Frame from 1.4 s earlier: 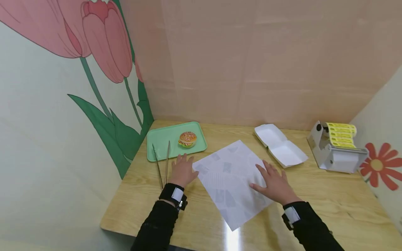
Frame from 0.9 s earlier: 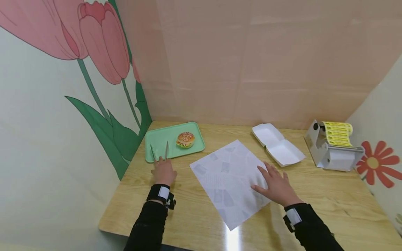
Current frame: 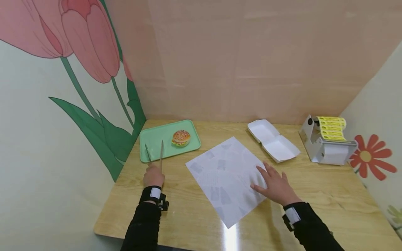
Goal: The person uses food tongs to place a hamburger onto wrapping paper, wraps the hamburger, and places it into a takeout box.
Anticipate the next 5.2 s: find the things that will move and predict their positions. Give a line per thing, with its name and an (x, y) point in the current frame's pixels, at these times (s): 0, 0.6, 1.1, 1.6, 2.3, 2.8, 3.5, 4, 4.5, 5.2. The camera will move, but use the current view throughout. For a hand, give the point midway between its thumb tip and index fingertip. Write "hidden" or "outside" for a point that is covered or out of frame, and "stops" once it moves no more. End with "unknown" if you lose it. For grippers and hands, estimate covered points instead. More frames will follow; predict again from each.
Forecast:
metal food tongs: (155, 160) (156, 162) (173, 154) (199, 154) (235, 158) (238, 158) (227, 156) (219, 157) (213, 159) (204, 156)
left hand: (166, 171) (170, 174) (183, 165) (208, 164) (239, 171) (242, 171) (218, 173) (209, 175) (204, 178) (196, 181)
right hand: (264, 176) (261, 178) (254, 175) (248, 174) (240, 166) (242, 163) (234, 160) (229, 158) (225, 160) (217, 156)

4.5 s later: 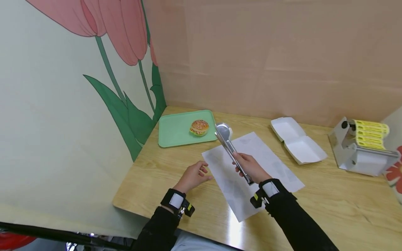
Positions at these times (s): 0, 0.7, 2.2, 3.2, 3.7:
metal food tongs: (233, 153) (225, 149) (218, 144) stops
left hand: (220, 171) (211, 173) (203, 173) stops
right hand: (243, 155) (235, 151) (227, 146) stops

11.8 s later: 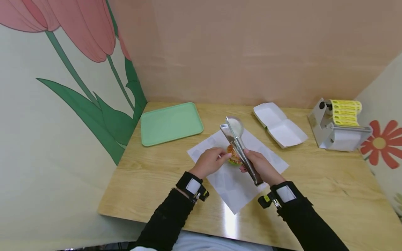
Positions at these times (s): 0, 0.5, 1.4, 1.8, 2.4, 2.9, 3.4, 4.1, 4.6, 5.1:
metal food tongs: (242, 151) (222, 147) (209, 144) (189, 146) (173, 150) (164, 151) (165, 150) stops
left hand: (240, 155) (233, 151) (220, 148) (201, 149) (183, 153) (176, 155) (177, 154) stops
right hand: (252, 154) (232, 148) (225, 149) (235, 147) (249, 147) (257, 152) (266, 155) (272, 162) (277, 167) (277, 167)

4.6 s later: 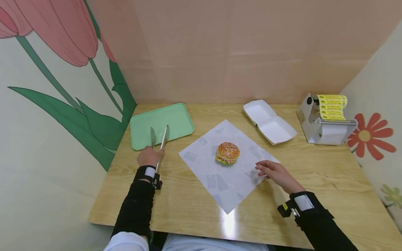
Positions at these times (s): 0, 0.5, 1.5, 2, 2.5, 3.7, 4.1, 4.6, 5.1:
left hand: (170, 154) (169, 154) (205, 147) (212, 143) (214, 142) (216, 140) (215, 138) (215, 139) (223, 144)
right hand: (268, 164) (268, 164) (266, 153) (262, 148) (261, 146) (248, 130) (245, 128) (240, 139) (241, 151)

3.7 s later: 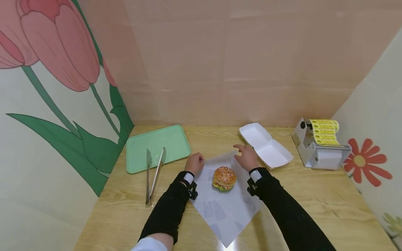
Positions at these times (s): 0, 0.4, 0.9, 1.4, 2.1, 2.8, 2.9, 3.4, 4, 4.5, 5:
left hand: (212, 161) (212, 159) (212, 160) (220, 166) (236, 173) (236, 178) stops
right hand: (245, 151) (241, 149) (237, 160) (238, 172) (238, 184) (238, 190) (238, 199) (230, 232) (230, 236) (228, 229) (231, 213)

